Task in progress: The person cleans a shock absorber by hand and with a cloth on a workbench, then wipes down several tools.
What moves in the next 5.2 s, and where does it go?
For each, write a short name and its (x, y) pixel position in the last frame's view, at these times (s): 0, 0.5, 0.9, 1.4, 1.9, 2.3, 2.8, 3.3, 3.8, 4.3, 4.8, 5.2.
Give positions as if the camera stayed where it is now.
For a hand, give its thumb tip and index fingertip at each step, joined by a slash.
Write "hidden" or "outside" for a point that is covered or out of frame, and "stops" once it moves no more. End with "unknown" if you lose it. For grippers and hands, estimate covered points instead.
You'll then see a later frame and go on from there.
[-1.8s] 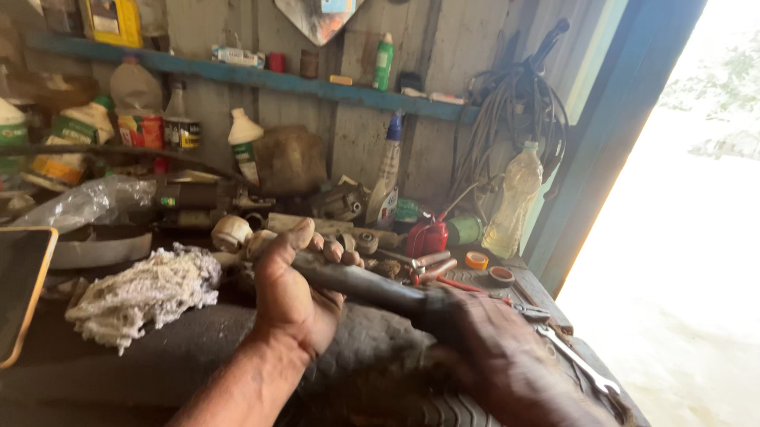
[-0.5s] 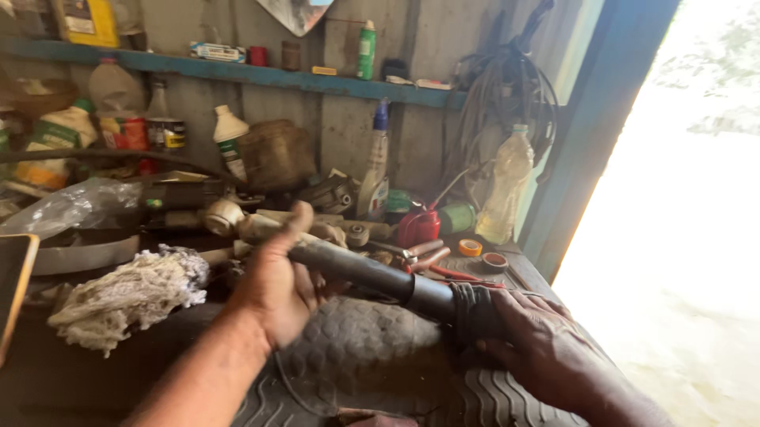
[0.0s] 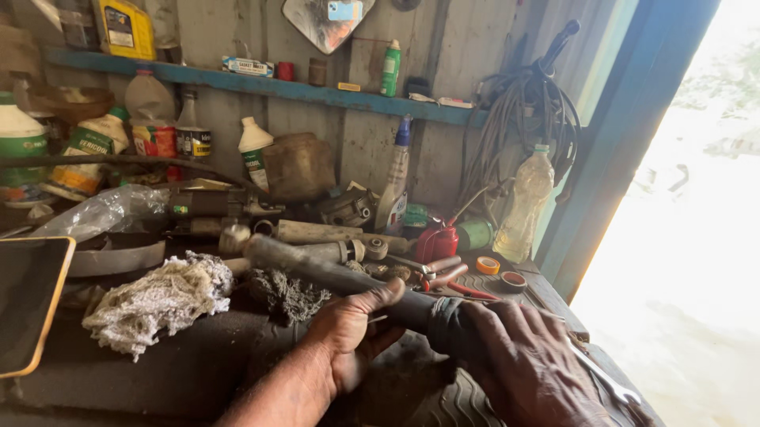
black and grey shock absorber: (386, 299) (379, 277) (381, 290) (378, 286) (385, 306) (383, 302) (395, 337) (393, 340) (386, 354) (389, 352) (392, 352) (393, 358)
dark blue-grey wiping cloth: (455, 327) (439, 326) (496, 343) (438, 337) (501, 355) (521, 337) (505, 350) (563, 300) (533, 300) (453, 336) (426, 344) (417, 345)
left hand: (398, 284)/(399, 288) (424, 307)/(427, 284) (384, 292)/(383, 269) (415, 322)/(428, 290) (403, 318)/(407, 331) (424, 320)/(427, 391) (433, 370)/(417, 319) (422, 362)/(407, 330) (412, 391)/(416, 345) (419, 389)/(410, 352) (416, 386)/(402, 353) (421, 392)/(399, 355)
right hand: (465, 358)/(468, 298) (424, 348)/(446, 274) (492, 361)/(489, 331) (431, 354)/(444, 273) (482, 373)/(496, 331) (491, 347)/(511, 299) (505, 371)/(487, 303) (580, 299)/(557, 291) (527, 316)/(532, 294) (468, 354)/(452, 337) (456, 355)/(448, 348) (425, 365)/(417, 336)

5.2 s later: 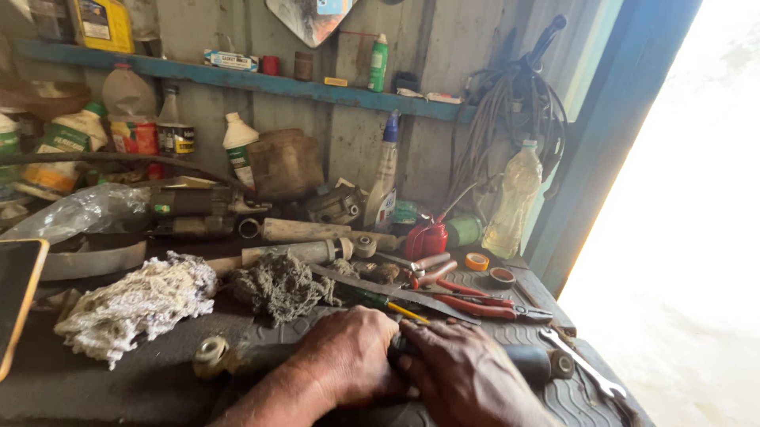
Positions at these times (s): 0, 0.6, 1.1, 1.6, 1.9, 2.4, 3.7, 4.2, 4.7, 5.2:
black and grey shock absorber: (385, 358) (369, 347) (308, 355) (262, 348) (254, 347) (254, 347) (250, 344) (255, 336) (259, 330) (253, 341)
dark blue-grey wiping cloth: (404, 349) (600, 318) (555, 332) (523, 340) (574, 352) stops
reddish-brown sandpaper piece: hidden hidden hidden hidden hidden (503, 339) (448, 365) (492, 318) (442, 358) (469, 344)
left hand: (412, 393)/(392, 355) (394, 377)/(389, 341) (412, 390)/(414, 333) (381, 381)/(374, 333) (388, 380)/(376, 334) (386, 378)/(374, 338) (391, 367)/(383, 333) (389, 354)/(384, 325) (394, 333)/(379, 323) (404, 371)/(392, 331)
right hand: (417, 365)/(409, 336) (617, 300)/(582, 302) (533, 319)/(535, 319) (498, 357)/(487, 324) (463, 390)/(443, 369) (454, 343)/(441, 344) (426, 347)/(425, 351) (457, 309)/(447, 308) (407, 359)/(409, 352) (449, 324)/(446, 322)

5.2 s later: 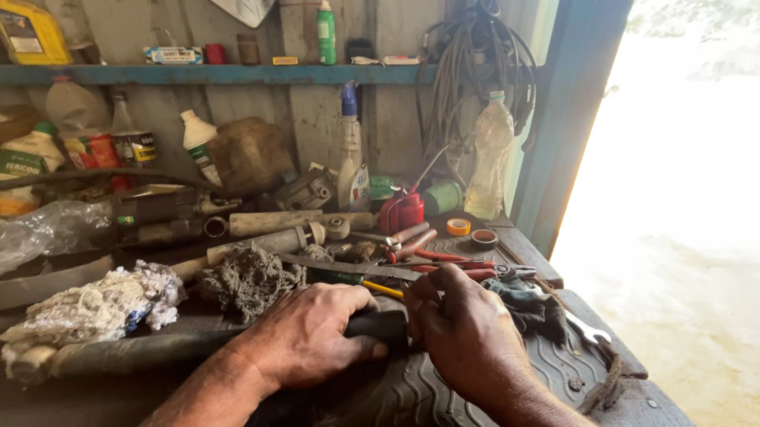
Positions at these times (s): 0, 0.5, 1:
reddish-brown sandpaper piece: (418, 314) (424, 331) (411, 323)
left hand: (383, 351)/(371, 314) (382, 324)/(366, 308) (381, 319)/(362, 310)
right hand: (423, 298)/(422, 297) (423, 332)/(431, 327) (410, 323)/(421, 314)

